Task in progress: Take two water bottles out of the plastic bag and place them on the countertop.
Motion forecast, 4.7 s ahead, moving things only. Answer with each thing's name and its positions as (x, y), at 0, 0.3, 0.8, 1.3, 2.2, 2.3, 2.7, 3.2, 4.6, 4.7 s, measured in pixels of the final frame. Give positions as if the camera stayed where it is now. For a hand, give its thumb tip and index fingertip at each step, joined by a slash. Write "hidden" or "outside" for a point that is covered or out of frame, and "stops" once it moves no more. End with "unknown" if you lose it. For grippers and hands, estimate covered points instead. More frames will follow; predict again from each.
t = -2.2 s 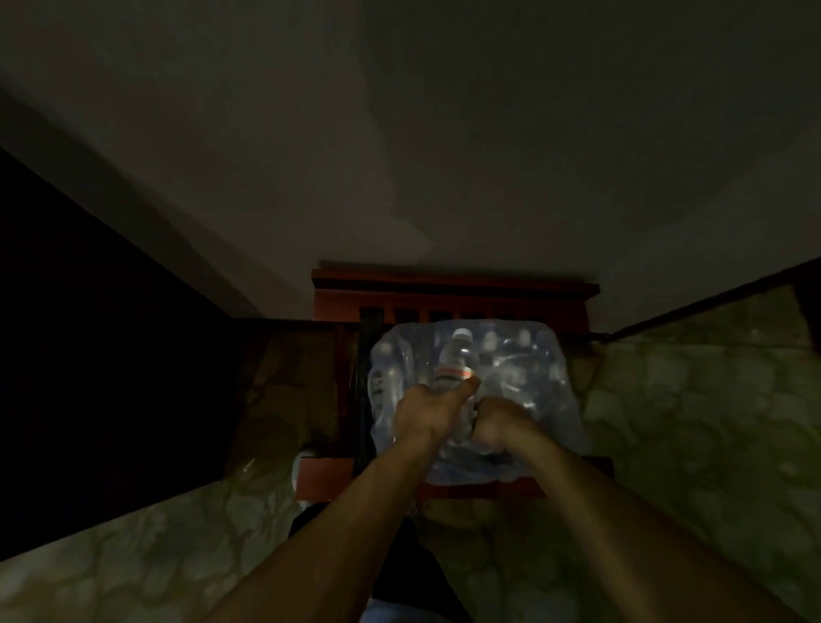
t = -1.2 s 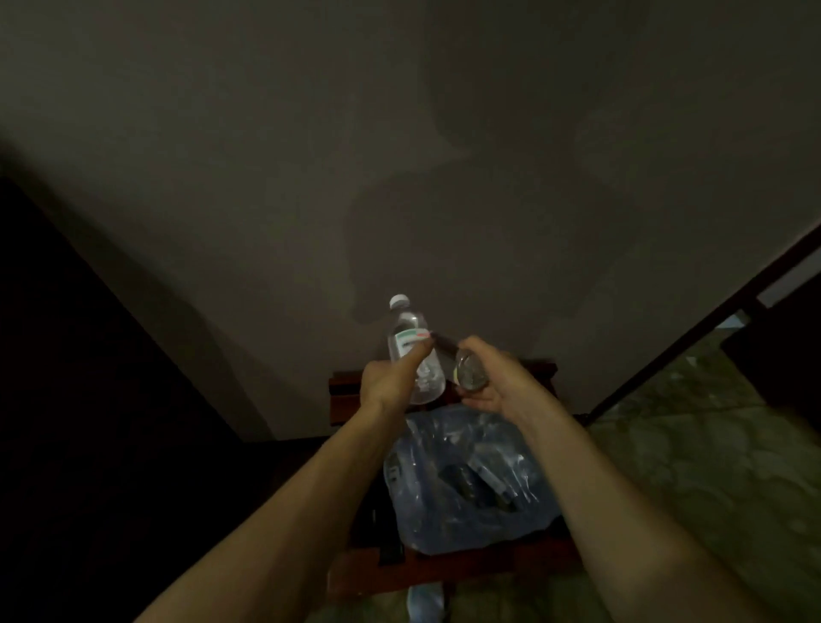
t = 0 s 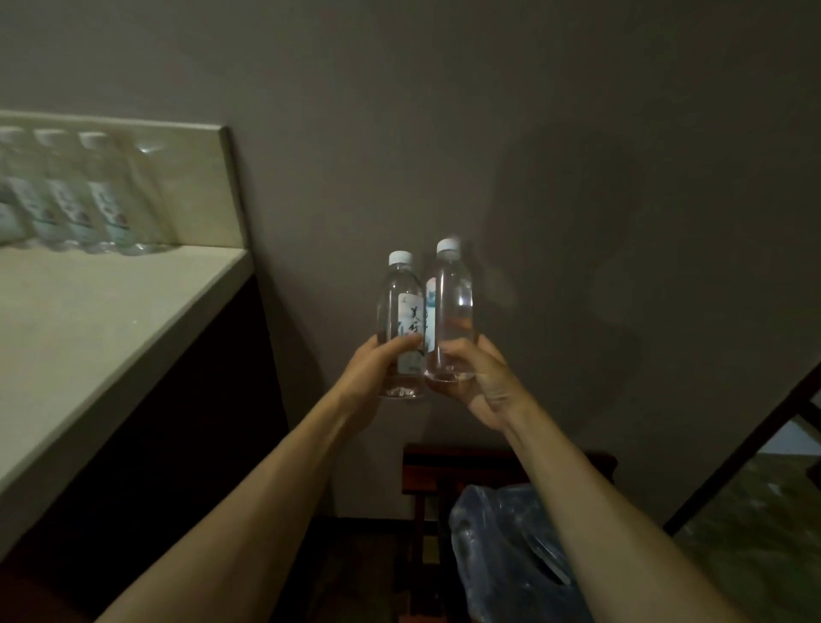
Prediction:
clear water bottle with white cap: (403, 328) (356, 295) (162, 269) (89, 249) (141, 231) (141, 232) (155, 235) (163, 228) (174, 209) (175, 209)
clear water bottle with white cap: (449, 312) (399, 291) (183, 276) (112, 248) (168, 228) (170, 228) (176, 230) (176, 224) (199, 209) (200, 209)
left hand: (421, 336)/(423, 337) (372, 305)/(365, 302) (132, 283)/(138, 261) (64, 262)/(63, 241) (118, 232)/(119, 216) (116, 234)/(117, 219) (121, 259)/(116, 240) (134, 250)/(128, 230) (151, 228)/(142, 216) (153, 227)/(144, 217)
right hand: (436, 344)/(435, 325) (377, 308)/(379, 312) (142, 321)/(166, 304) (90, 298)/(85, 264) (147, 261)/(161, 226) (143, 258)/(164, 231) (136, 264)/(181, 252) (138, 257)/(186, 247) (167, 236)/(215, 228) (170, 236)/(217, 228)

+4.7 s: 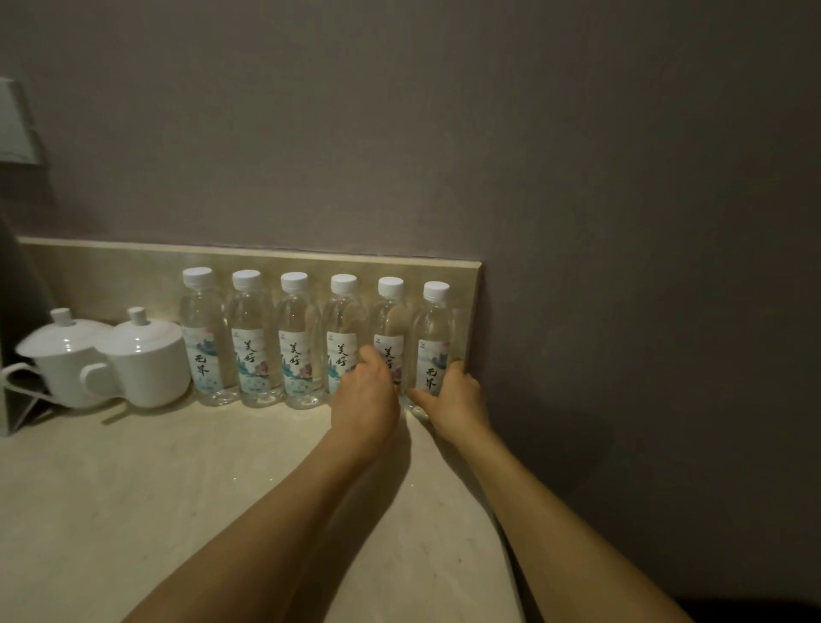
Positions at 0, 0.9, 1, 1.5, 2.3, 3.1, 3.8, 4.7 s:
left hand: (387, 378)/(379, 366) (395, 382)/(375, 371) (397, 379)/(378, 373) (424, 401)/(418, 410) outside outside outside outside
right hand: (408, 389)/(448, 371) (409, 387)/(453, 371) (412, 389)/(451, 374) (448, 404)/(455, 406) outside outside outside outside

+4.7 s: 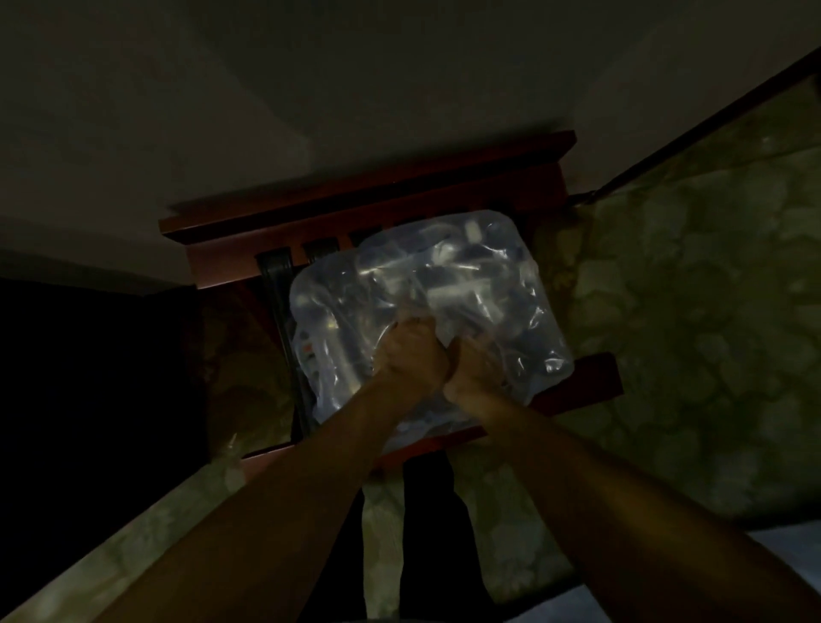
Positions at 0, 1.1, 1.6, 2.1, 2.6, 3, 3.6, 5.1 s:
clear water bottle with white cap: hidden hidden hidden hidden (396, 352) (335, 345) hidden hidden
clear water bottle with white cap: hidden hidden hidden hidden (473, 415) (437, 413) hidden hidden
right hand: (446, 360)/(455, 352) (421, 417)/(451, 365) (450, 406)/(458, 360) (460, 388)/(482, 365) (440, 375)/(496, 389) (362, 367)/(497, 347) unknown

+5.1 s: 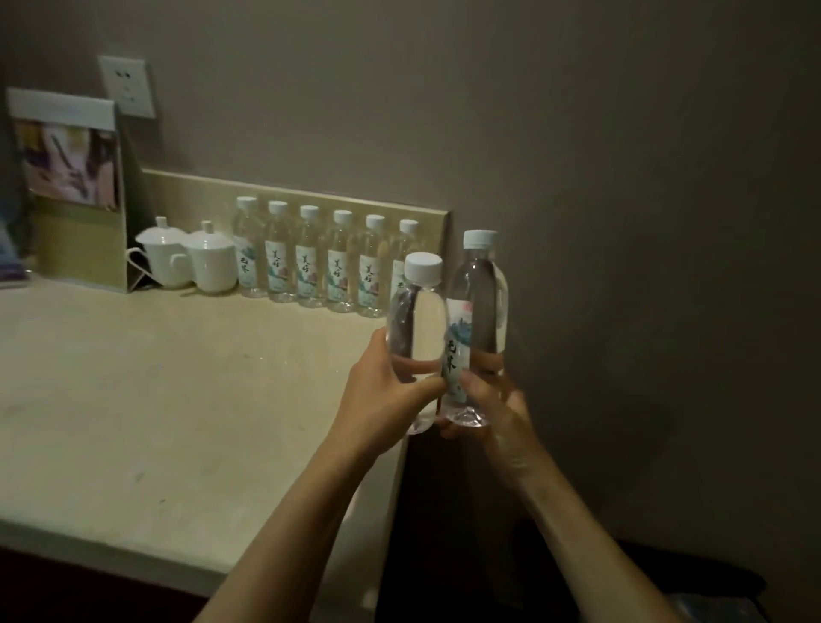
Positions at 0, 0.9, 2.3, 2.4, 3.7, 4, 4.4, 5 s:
clear water bottle with white cap: (417, 343) (309, 287) (204, 270) (208, 271) (239, 267) (246, 262) (252, 260) (256, 260)
clear water bottle with white cap: (472, 331) (360, 284) (250, 279) (254, 279) (269, 274) (281, 270) (282, 266) (287, 265)
left hand: (456, 382)/(425, 332) (332, 312)/(313, 264) (220, 275)/(219, 245) (227, 283)/(225, 248) (242, 305)/(237, 284) (249, 300)/(238, 283) (253, 297)/(244, 281) (254, 294)/(250, 278)
right hand: (458, 372)/(451, 354) (324, 322)/(344, 311) (236, 319)/(243, 284) (240, 316)/(250, 283) (248, 300)/(274, 283) (258, 293)/(293, 283) (263, 287)/(301, 278) (268, 285)/(306, 275)

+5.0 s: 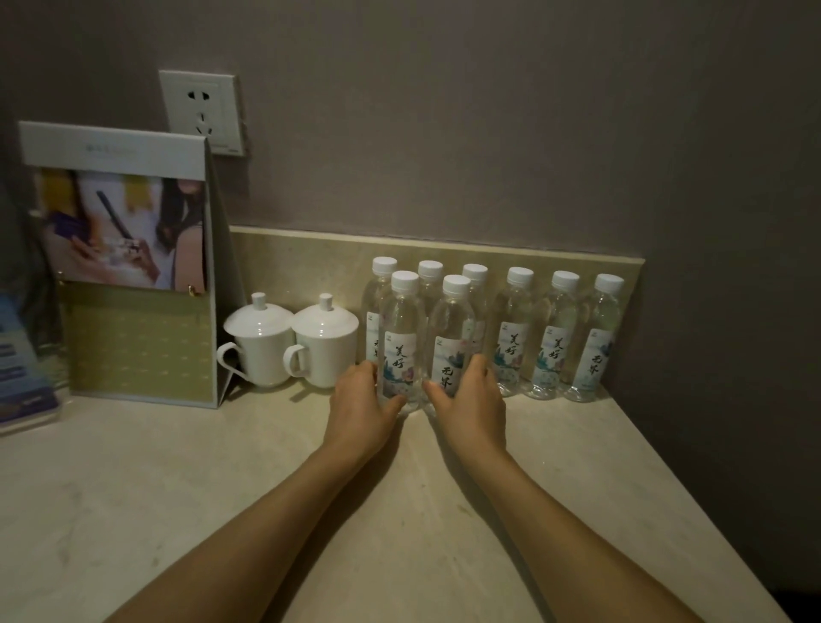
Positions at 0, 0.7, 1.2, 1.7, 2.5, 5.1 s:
left hand: (402, 390)/(388, 366) (408, 382)/(389, 363) (410, 384)/(390, 365) (434, 381)/(412, 397) outside outside
right hand: (428, 378)/(468, 356) (427, 379)/(467, 354) (428, 378)/(472, 354) (459, 377)/(486, 369) outside unknown

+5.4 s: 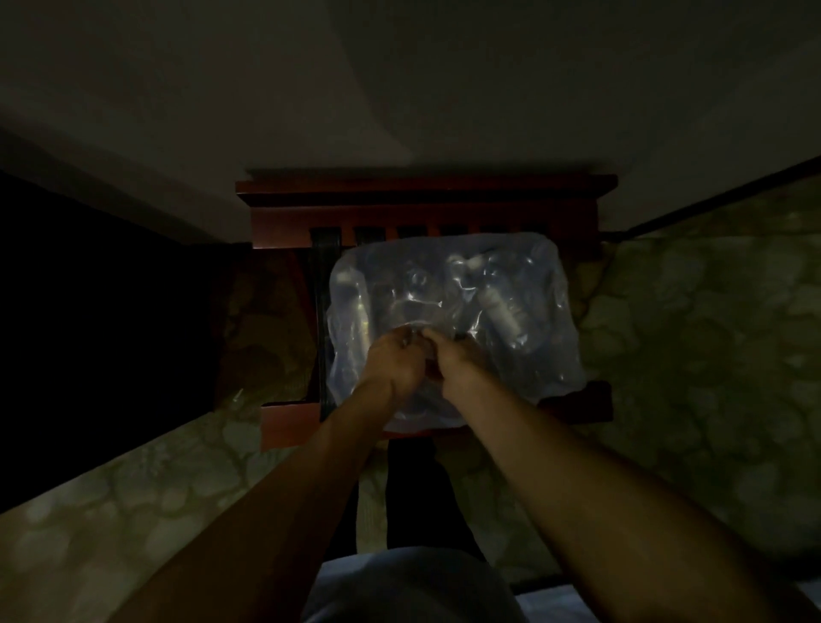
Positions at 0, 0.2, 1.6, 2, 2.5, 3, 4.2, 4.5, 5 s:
clear water bottle with white cap: hidden (422, 326) (327, 376) (320, 375) (278, 364) outside hidden hidden hidden
clear water bottle with white cap: hidden hidden hidden (419, 351) (401, 350) (259, 343) hidden hidden hidden
left hand: (418, 335)/(426, 331) (428, 330)/(419, 321) (329, 366)/(337, 377) (327, 362)/(334, 365) (291, 330)/(305, 358) outside/(108, 390) unknown
right hand: (424, 329)/(426, 339) (428, 321)/(418, 334) (360, 351)/(350, 343) (392, 337)/(406, 340) (385, 319)/(473, 301) (242, 313)/(298, 340) unknown

